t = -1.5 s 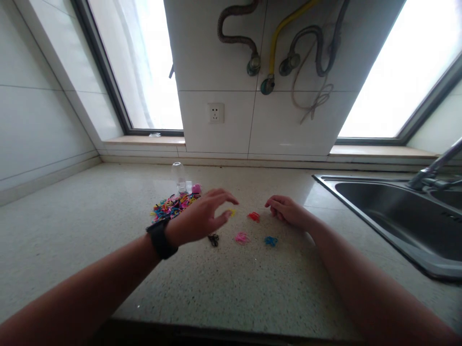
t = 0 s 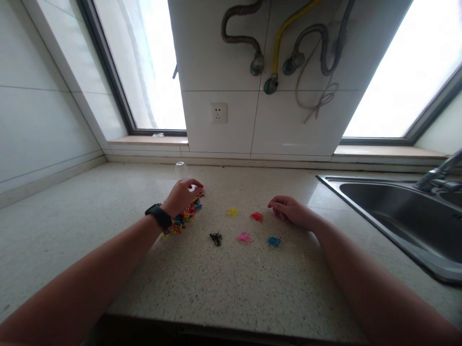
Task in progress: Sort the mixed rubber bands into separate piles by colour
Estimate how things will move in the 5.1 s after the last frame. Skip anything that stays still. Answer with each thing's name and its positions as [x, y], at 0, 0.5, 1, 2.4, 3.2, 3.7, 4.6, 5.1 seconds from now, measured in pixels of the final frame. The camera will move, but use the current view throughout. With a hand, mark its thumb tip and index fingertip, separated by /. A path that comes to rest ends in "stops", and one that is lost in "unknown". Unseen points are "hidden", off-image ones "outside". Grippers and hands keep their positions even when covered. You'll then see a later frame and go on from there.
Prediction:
black rubber band: [202, 189] [218, 194] [231, 211] [217, 240] hidden hidden hidden hidden
left hand: [203, 189]/[203, 188] [216, 195]/[220, 190] [229, 213]/[233, 206] [214, 238]/[222, 241] outside outside outside outside
right hand: [270, 206]/[269, 209] [270, 206]/[269, 210] [269, 207]/[269, 210] [269, 206]/[269, 210] [270, 205]/[269, 210] [266, 208]/[265, 211] [202, 207]/[203, 206] [203, 205]/[202, 205]

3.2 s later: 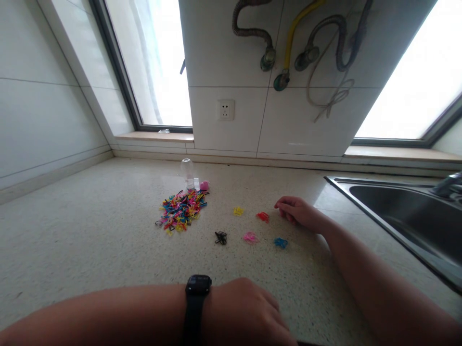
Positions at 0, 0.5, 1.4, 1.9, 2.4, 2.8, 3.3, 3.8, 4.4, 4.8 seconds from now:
blue rubber band: hidden hidden hidden [206, 200] [203, 202] [239, 187] [278, 191] [282, 204] [283, 238] hidden
right hand: [276, 206]/[276, 210] [273, 209]/[272, 211] [207, 205]/[208, 204] [208, 202]/[208, 203] [205, 203]/[204, 203] [239, 192]/[239, 195] [280, 195]/[277, 199] [283, 207]/[282, 209] [290, 243]/[288, 242] [285, 235]/[284, 234]

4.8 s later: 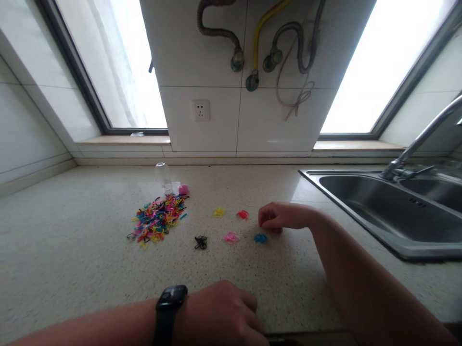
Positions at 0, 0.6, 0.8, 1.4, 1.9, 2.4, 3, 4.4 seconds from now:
pink rubber band: hidden hidden hidden hidden hidden [167, 200] [197, 189] [230, 236]
left hand: outside outside [244, 300]/[251, 298] [169, 200]/[166, 202] [172, 205]/[165, 207] [169, 200]/[165, 202] [195, 191]/[194, 193] [228, 236]/[227, 236]
right hand: [263, 230]/[262, 229] [252, 204]/[256, 212] stops

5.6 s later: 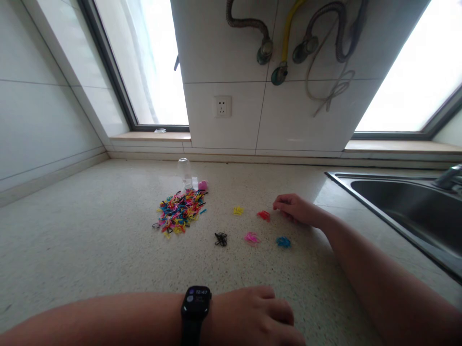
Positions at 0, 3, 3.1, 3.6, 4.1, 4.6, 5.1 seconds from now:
blue rubber band: [203, 211] [281, 233] [282, 234] [286, 241] hidden hidden hidden
left hand: outside outside outside outside outside [258, 272]/[264, 271] [200, 203]/[196, 204]
right hand: [273, 206]/[276, 211] [285, 233]/[284, 234] [286, 234]/[284, 235] [290, 241]/[289, 242] [282, 223]/[285, 234] [277, 212]/[279, 221] [277, 212]/[279, 220]

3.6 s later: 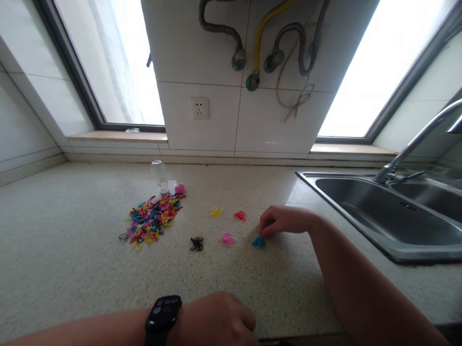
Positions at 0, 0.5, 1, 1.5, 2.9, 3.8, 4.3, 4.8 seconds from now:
red rubber band: hidden hidden hidden hidden [171, 211] [201, 197] [223, 212] [239, 217]
left hand: outside outside [230, 272]/[236, 270] [176, 207]/[171, 209] [168, 214]/[166, 215] [200, 200]/[198, 204] [223, 215]/[220, 219] [237, 221]/[233, 221]
right hand: [263, 237]/[262, 238] [256, 222]/[259, 231] [253, 211]/[254, 219] stops

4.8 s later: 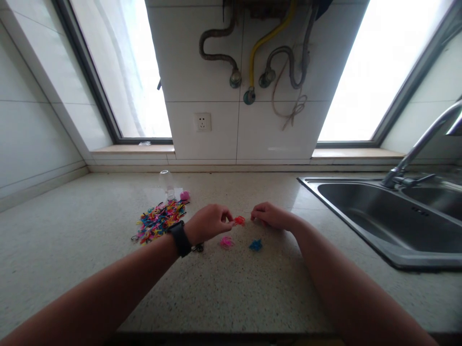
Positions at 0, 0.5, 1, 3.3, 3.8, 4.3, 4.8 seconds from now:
black rubber band: hidden hidden hidden [184, 212] [198, 202] [225, 193] [223, 196]
left hand: [235, 225]/[231, 225] [242, 221]/[238, 220] outside unknown
right hand: [251, 215]/[252, 222] [253, 211]/[253, 218] [253, 211]/[253, 218] [185, 212]/[188, 212] [201, 204]/[203, 206] [228, 196]/[229, 202] [226, 201]/[228, 204]

